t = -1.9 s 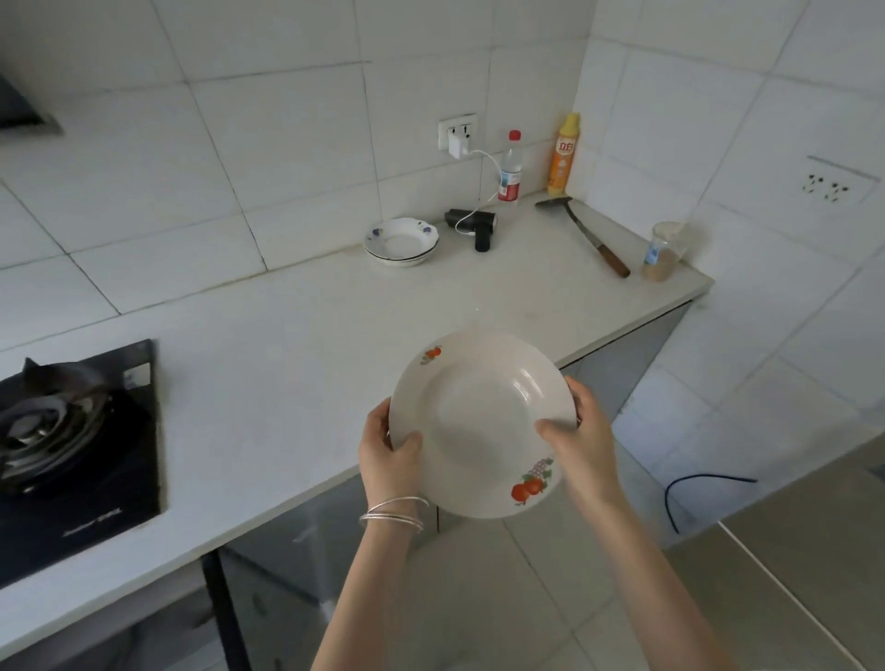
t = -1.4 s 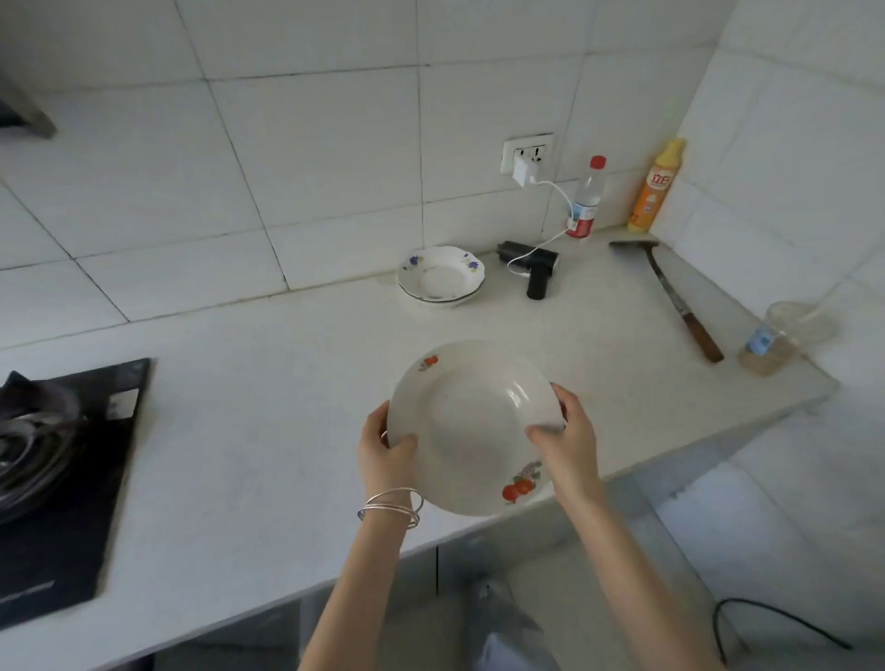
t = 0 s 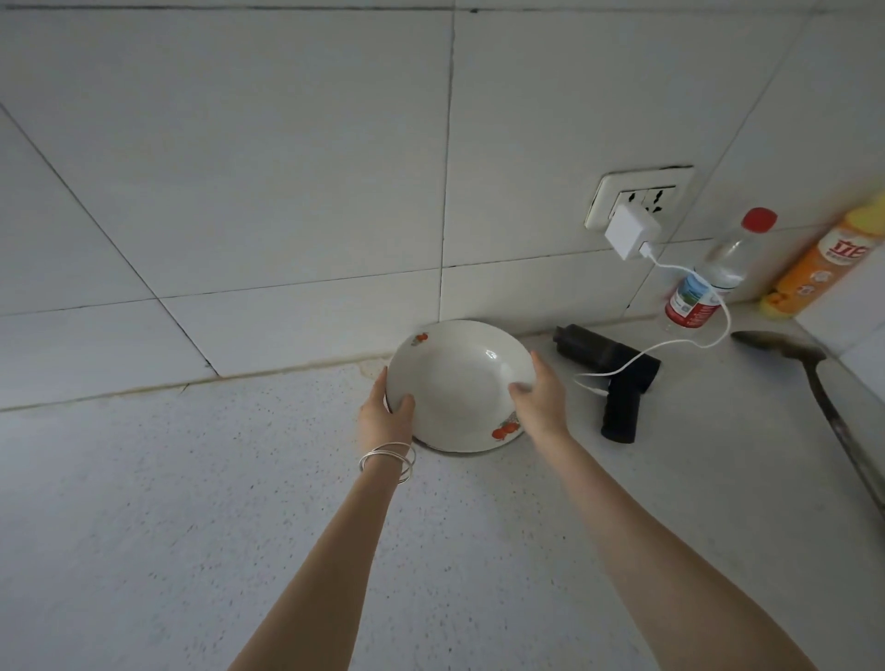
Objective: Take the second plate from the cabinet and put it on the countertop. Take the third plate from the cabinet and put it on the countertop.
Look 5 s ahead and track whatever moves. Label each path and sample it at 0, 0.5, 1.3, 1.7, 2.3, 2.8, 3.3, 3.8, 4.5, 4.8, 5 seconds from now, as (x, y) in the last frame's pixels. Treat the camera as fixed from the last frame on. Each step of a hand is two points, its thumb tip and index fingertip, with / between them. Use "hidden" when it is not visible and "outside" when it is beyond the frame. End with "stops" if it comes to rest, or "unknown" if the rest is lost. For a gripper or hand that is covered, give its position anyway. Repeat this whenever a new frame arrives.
left hand: (409, 397)/(388, 367) (402, 413)/(372, 369) outside unknown
right hand: (516, 386)/(530, 352) (514, 397)/(540, 349) outside unknown

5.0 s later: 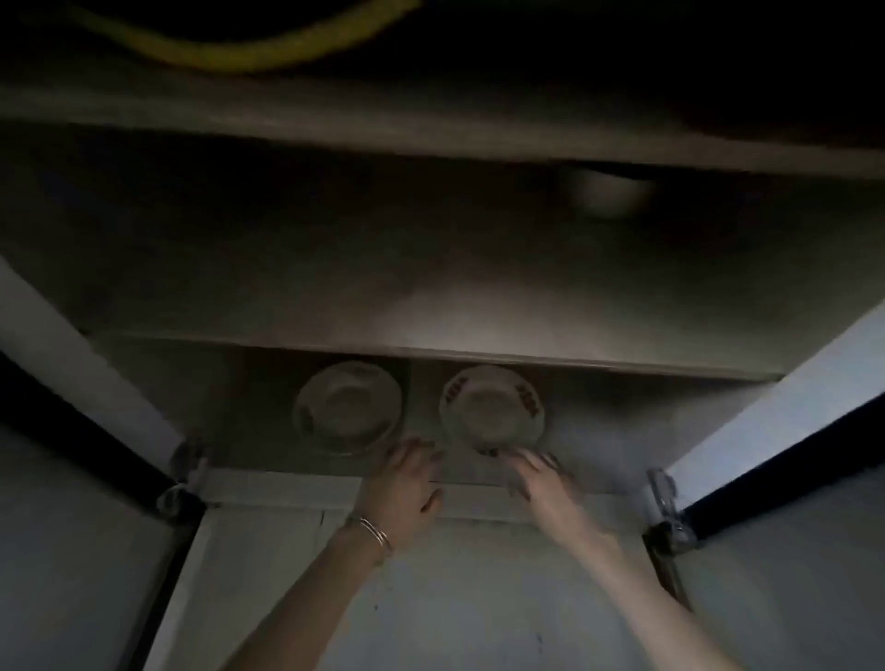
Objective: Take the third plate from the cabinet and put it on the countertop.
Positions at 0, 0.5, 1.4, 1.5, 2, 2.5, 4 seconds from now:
scalloped white plate with red characters: (492, 410) (490, 412) (497, 486) (497, 486) (497, 481) (492, 544) hidden
left hand: (440, 496)/(445, 466) (451, 484)/(453, 456) (455, 521)/(449, 500) (457, 519)/(449, 498) (458, 479)/(444, 442) (433, 533)/(418, 495) unknown
right hand: (512, 508)/(498, 463) (503, 478)/(491, 456) (510, 543)/(505, 531) (506, 545)/(506, 528) (526, 486)/(544, 457) (547, 543)/(551, 505) unknown

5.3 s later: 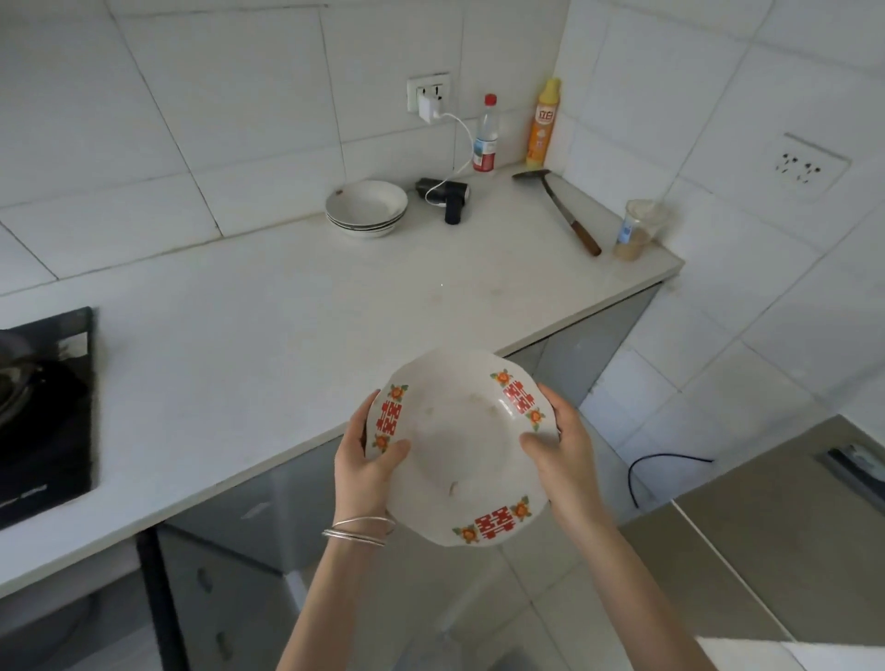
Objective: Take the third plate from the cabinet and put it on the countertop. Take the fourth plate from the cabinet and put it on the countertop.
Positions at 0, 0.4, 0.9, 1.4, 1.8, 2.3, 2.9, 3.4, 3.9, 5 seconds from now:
scalloped white plate with red characters: (462, 447) (457, 334) (434, 242) (384, 199) (379, 211) (368, 211) (367, 199) (373, 196) (373, 196) hidden
left hand: (415, 444)/(385, 398) (424, 325)/(391, 308) (412, 229)/(377, 234) (359, 198)/(343, 196) (352, 213)/(338, 204) (341, 209)/(326, 203) (345, 206)/(329, 198) (390, 220)/(369, 213) (459, 367)/(423, 365) outside
right hand: (521, 442)/(525, 390) (502, 324)/(502, 286) (467, 228)/(462, 199) (412, 185)/(408, 177) (403, 196)/(402, 184) (391, 199)/(390, 185) (391, 190)/(391, 173) (427, 201)/(417, 186) (470, 315)/(443, 306) outside

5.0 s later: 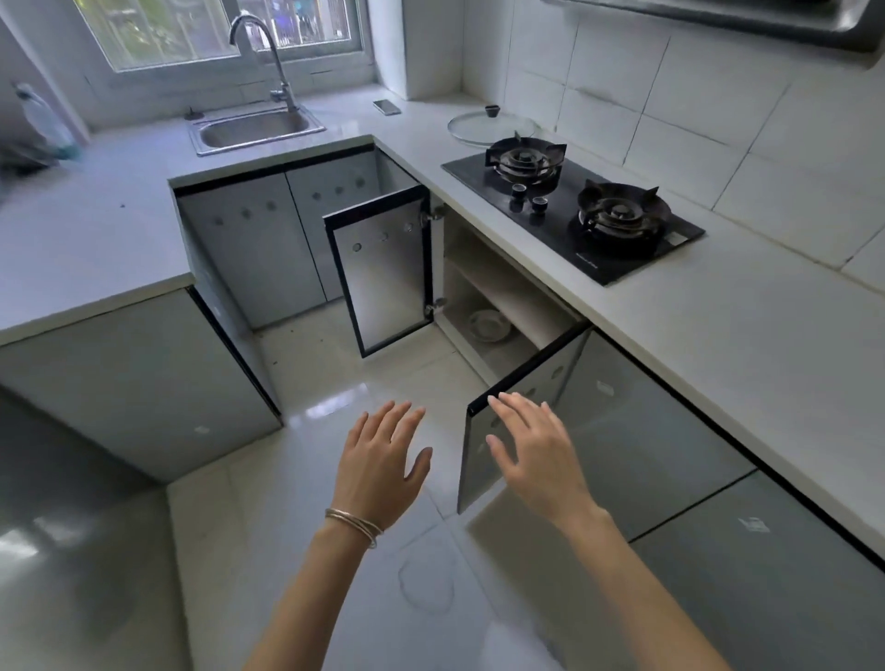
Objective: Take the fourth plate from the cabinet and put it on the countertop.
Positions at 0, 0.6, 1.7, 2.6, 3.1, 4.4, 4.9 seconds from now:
white plate with blue and pink flowers: (489, 325) (489, 325) (489, 325) (489, 325) (489, 325) (474, 349) (475, 351)
left hand: (427, 448)/(417, 418) (375, 330)/(375, 318) (364, 211)/(376, 211) (417, 239)/(423, 242) (438, 316)/(444, 316) (455, 340)/(462, 331) (458, 342)/(464, 332)
right hand: (490, 435)/(491, 400) (436, 323)/(441, 306) (391, 216)/(408, 219) (443, 247)/(450, 242) (460, 326)/(466, 322) (461, 357)/(468, 356) (473, 352)/(489, 353)

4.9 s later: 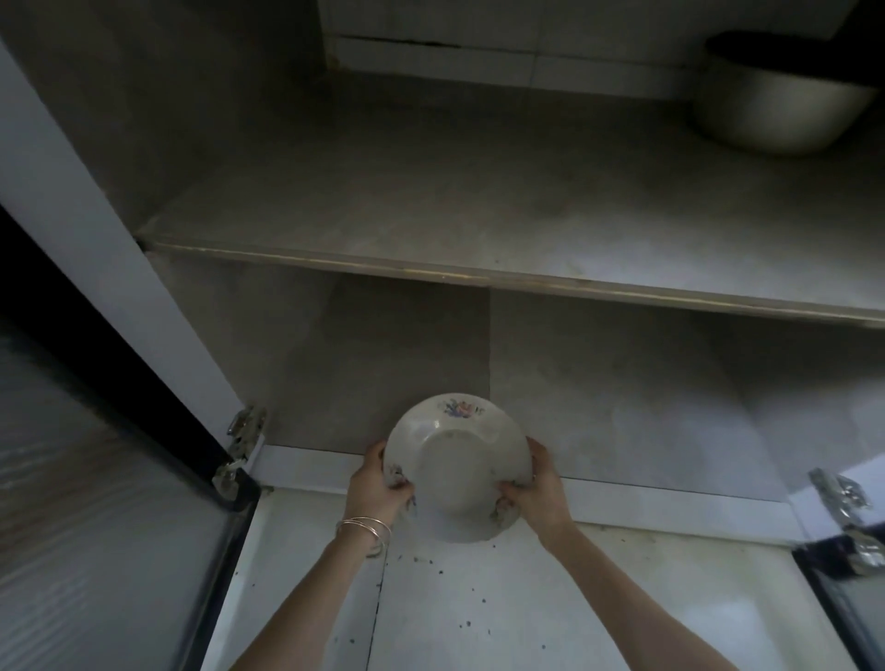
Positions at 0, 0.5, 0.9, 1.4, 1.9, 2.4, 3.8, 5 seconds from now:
white plate with blue and pink flowers: (458, 466) (497, 486) hidden hidden hidden hidden hidden outside
right hand: (495, 483)/(518, 443) (597, 530)/(602, 458) unknown

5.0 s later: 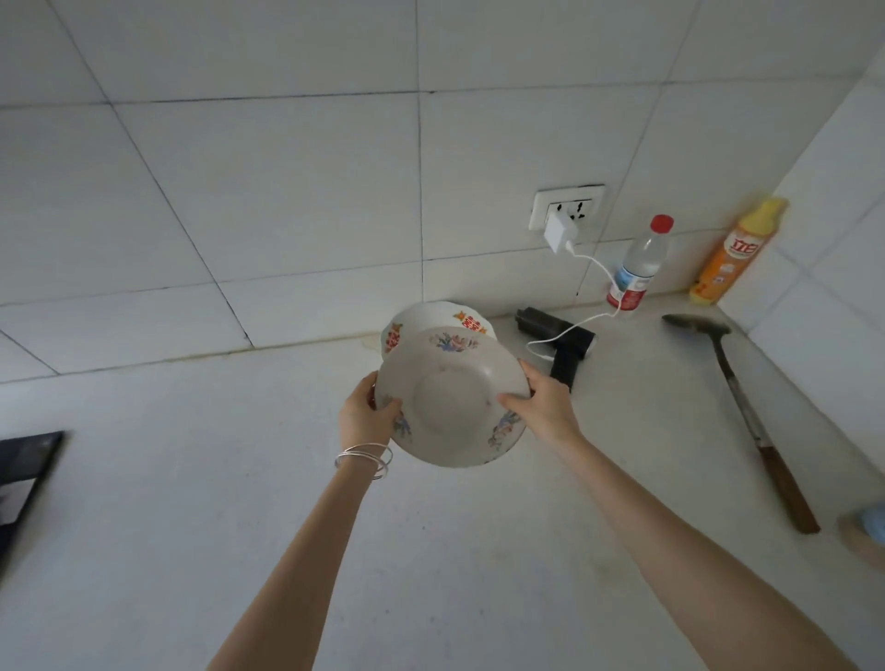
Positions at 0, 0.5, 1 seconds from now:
white plate with blue and pink flowers: (452, 396) (442, 355) (441, 346)
left hand: (396, 403)/(393, 380) (396, 362)/(391, 346) (398, 347)/(385, 331)
right hand: (500, 398)/(502, 365) (480, 353)/(483, 335) (476, 333)/(493, 307)

